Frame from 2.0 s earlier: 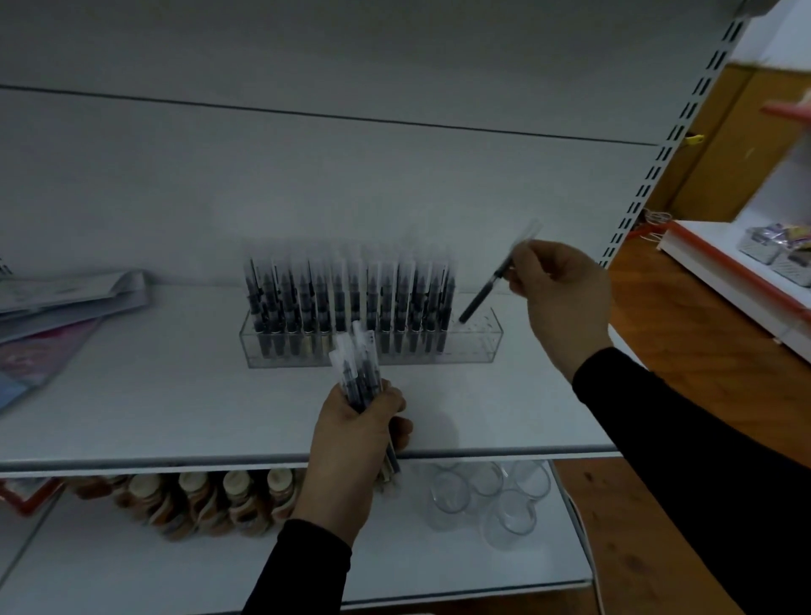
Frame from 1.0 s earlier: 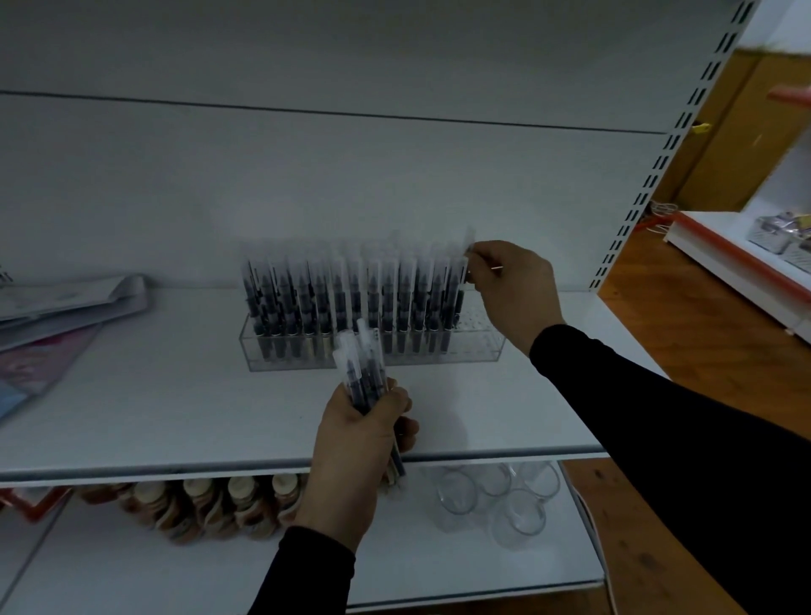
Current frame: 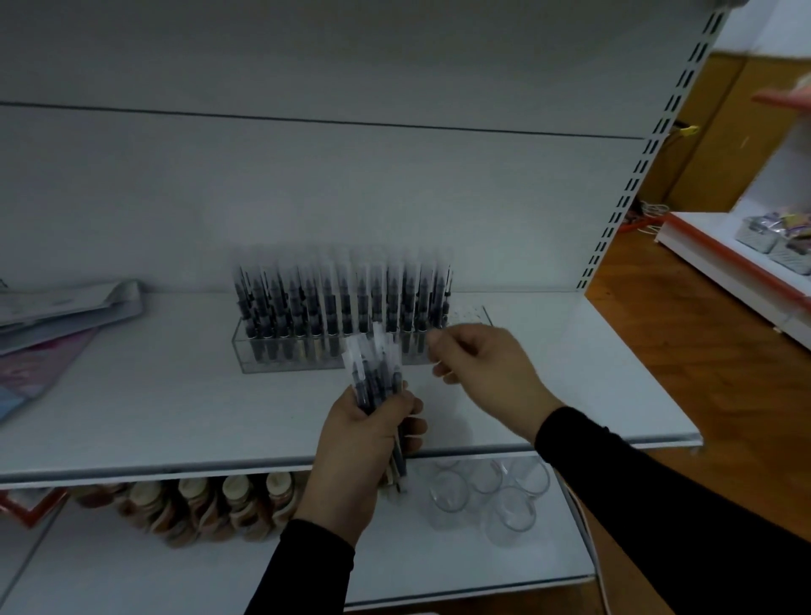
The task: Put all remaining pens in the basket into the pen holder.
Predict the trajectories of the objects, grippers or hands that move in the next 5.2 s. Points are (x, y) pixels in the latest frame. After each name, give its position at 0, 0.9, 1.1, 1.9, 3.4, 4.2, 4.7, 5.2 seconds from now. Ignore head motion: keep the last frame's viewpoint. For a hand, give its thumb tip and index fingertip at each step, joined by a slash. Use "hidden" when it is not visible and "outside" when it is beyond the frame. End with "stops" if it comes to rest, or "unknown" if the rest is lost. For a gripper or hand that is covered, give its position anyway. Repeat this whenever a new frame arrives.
black pen with clear cap: hidden (484, 265) (477, 263) (453, 287) hidden hidden hidden hidden
black and beige pen with clear cap: hidden hidden hidden hidden (425, 359) (466, 276) (456, 307) hidden
left hand: (408, 391)/(408, 384) (398, 384)/(399, 387) (397, 383)/(398, 388) (395, 383)/(396, 387) (387, 381)/(401, 384) (386, 381)/(395, 383) (389, 382)/(395, 383) (404, 386)/(412, 383)
right hand: (432, 331)/(429, 358) (505, 229)/(488, 246) (494, 231)/(481, 241) (465, 260)/(470, 290) (434, 318)/(430, 327) (482, 251)/(476, 250) (468, 284)/(461, 284) (448, 319)/(445, 337)

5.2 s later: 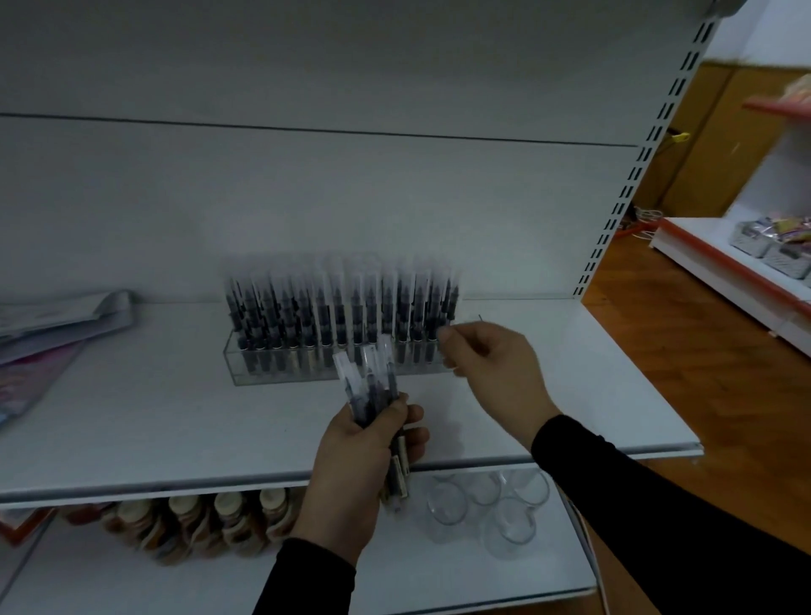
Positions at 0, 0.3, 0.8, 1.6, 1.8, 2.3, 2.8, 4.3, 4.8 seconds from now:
black and beige pen with clear cap: hidden (408, 396) (465, 340) (476, 267) (469, 270) (459, 301) hidden hidden hidden
black and beige pen with clear cap: hidden hidden hidden hidden hidden hidden hidden (485, 273) (467, 284)
right hand: (444, 329)/(441, 347) (405, 365)/(403, 385) (480, 298)/(470, 310) (491, 239)/(479, 248) (481, 242)/(475, 258) (471, 275)/(463, 289) (483, 288)/(484, 318) (503, 246)/(498, 243) (478, 255)/(471, 263)

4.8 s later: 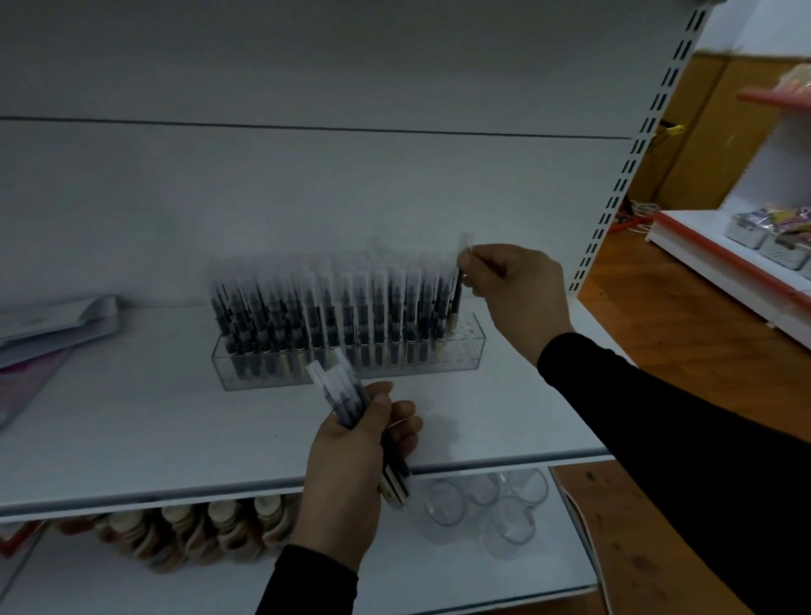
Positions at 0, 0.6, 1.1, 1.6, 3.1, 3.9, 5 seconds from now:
bunch of pens: (360, 420) (362, 422) (391, 429) (391, 433) (377, 428) (395, 433) (383, 414)
black and beige pen with clear cap: (459, 283) (453, 304) hidden hidden hidden hidden hidden
black pen with clear cap: hidden hidden hidden (428, 396) (458, 316) hidden hidden
black and beige pen with clear cap: hidden hidden hidden hidden hidden (420, 414) (485, 263)
left hand: (381, 396)/(394, 387) (385, 397)/(397, 390) (421, 419)/(428, 408) (418, 415)/(430, 403) (397, 412)/(407, 395) (423, 416)/(434, 403) (397, 401)/(417, 395)
right hand: (470, 252)/(463, 260) (463, 276)/(458, 291) (436, 337)/(436, 356) (426, 350)/(417, 359) (469, 285)/(464, 296) (418, 369)/(411, 381) (503, 228)/(495, 230)

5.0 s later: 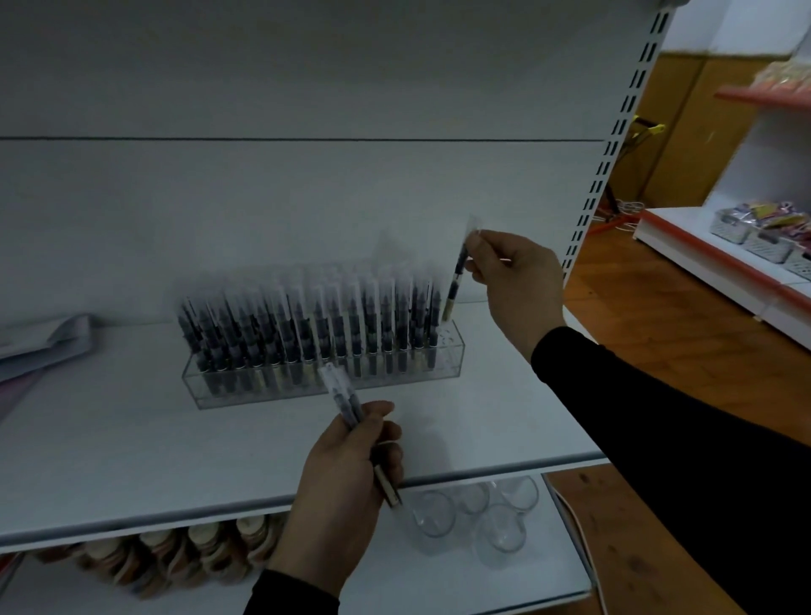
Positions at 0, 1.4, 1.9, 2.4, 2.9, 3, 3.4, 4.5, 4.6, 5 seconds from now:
bunch of pens: (359, 429) (386, 436) hidden hidden hidden hidden hidden hidden hidden hidden
black pen with clear cap: hidden hidden (426, 387) (483, 275) (453, 292) (450, 299) (446, 313) hidden hidden hidden
black pen with clear cap: hidden hidden (369, 436) (361, 431) (360, 430) (360, 430) (361, 431) (453, 367) (471, 345) (490, 283)
left hand: (373, 415)/(394, 408) (405, 425)/(419, 413) (389, 422)/(407, 413) (375, 415)/(391, 413) (372, 415)/(390, 411) (371, 415)/(390, 411) (374, 415)/(390, 411) (409, 412)/(392, 385) (405, 430)/(380, 389) (394, 436)/(361, 434)
right hand: (476, 235)/(467, 237) (403, 367)/(402, 385) (433, 338)/(428, 344) (504, 241)/(495, 241) (464, 257)/(464, 283) (457, 265)/(463, 290) (454, 288)/(466, 313) (464, 322)/(457, 322) (486, 302)/(479, 301) (508, 255)/(504, 251)

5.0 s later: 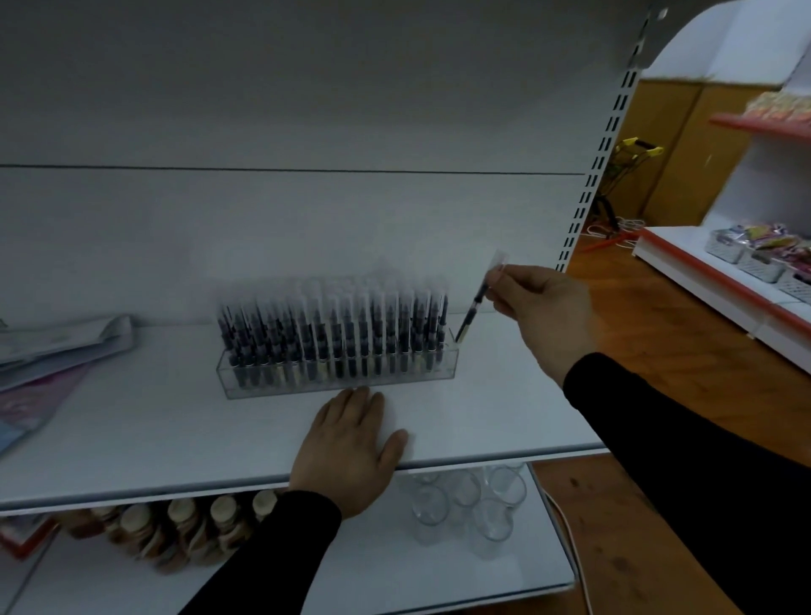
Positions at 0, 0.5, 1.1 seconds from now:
black pen with clear cap: (479, 297) (455, 309) (443, 328)
right hand: (494, 274)/(491, 270) (466, 284)/(461, 285) (453, 295)/(448, 296)

